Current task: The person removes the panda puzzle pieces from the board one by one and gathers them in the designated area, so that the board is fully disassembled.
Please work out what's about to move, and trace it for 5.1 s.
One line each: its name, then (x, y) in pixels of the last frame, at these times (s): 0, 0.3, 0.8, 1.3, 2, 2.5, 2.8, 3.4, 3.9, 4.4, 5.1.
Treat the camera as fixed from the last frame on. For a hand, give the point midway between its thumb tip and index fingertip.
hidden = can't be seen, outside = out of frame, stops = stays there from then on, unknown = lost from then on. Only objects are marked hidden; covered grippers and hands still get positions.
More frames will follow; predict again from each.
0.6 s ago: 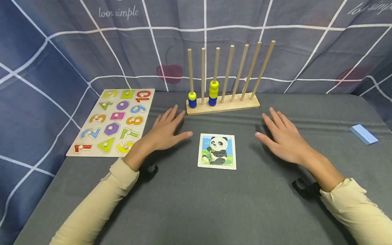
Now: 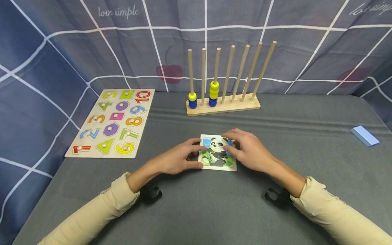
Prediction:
light blue corner puzzle piece: (207, 142) (207, 142) (207, 142) (207, 143) (208, 142) (207, 141) (206, 140) (207, 138) (223, 138) (246, 138) (248, 141)
right hand: (221, 142) (212, 141) (205, 142) (206, 144) (208, 141) (206, 139) (206, 140) (206, 136) (222, 136) (247, 139) (250, 142)

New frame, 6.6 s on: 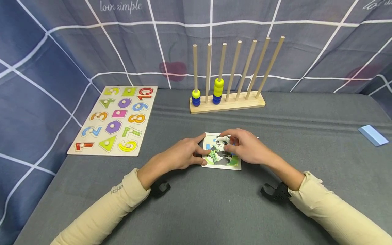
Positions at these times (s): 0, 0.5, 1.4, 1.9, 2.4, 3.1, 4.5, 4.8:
white panda face puzzle piece: (221, 140) (219, 141) (221, 141) (221, 141) (221, 139) (221, 139) (241, 142) (251, 143)
right hand: (221, 143) (215, 145) (217, 145) (216, 143) (222, 139) (222, 140) (243, 141) (254, 142)

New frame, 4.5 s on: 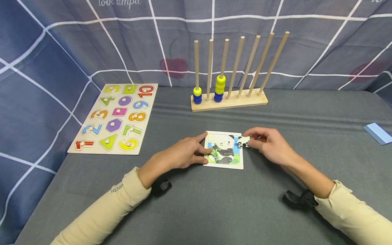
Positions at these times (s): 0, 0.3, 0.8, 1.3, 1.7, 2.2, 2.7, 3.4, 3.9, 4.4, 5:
white panda face puzzle piece: (243, 141) (254, 142) (268, 142) (270, 141) stops
right hand: (245, 140) (256, 141) (272, 140) (273, 140) (273, 140) (273, 140) (274, 140) (264, 137) (242, 142) (230, 145) (230, 147)

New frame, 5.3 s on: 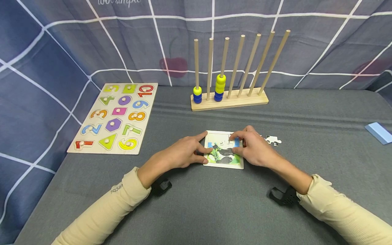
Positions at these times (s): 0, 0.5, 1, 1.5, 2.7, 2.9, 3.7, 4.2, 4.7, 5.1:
blue corner puzzle piece with panda ear: (234, 142) (235, 141) (235, 139) (235, 139) (259, 142) (269, 144) (292, 144) stops
left hand: (209, 157) (209, 157) (209, 158) (210, 157) (209, 154) stops
right hand: (231, 146) (231, 144) (234, 139) (234, 140) (260, 141) (270, 144) (292, 144) (291, 143) (290, 142) (288, 141)

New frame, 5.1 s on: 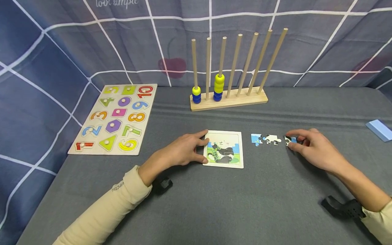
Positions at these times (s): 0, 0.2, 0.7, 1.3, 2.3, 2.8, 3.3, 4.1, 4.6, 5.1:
green and blue bamboo puzzle piece: (213, 147) (213, 147) (213, 147) (213, 147) (213, 146) (212, 146) (213, 145) (212, 147) (216, 148) (235, 149)
right hand: (287, 139) (282, 139) (245, 146) (216, 147) (213, 149) (213, 149) (214, 149) (216, 147) (221, 148) (239, 150)

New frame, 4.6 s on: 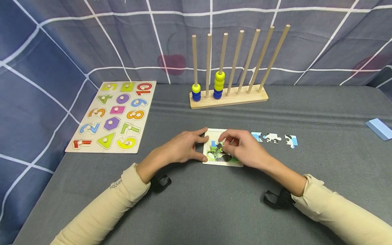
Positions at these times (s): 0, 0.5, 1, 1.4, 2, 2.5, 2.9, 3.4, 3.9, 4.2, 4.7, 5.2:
green and blue bamboo puzzle piece: (216, 146) (235, 148) (253, 152) (257, 153) (259, 152) (258, 152) (258, 152) (259, 152) (259, 152) hidden hidden hidden
right hand: (221, 146) (239, 149) (257, 153) (262, 153) (261, 154) (260, 154) (259, 154) (260, 154) (257, 151) (238, 148) (221, 146) (220, 147)

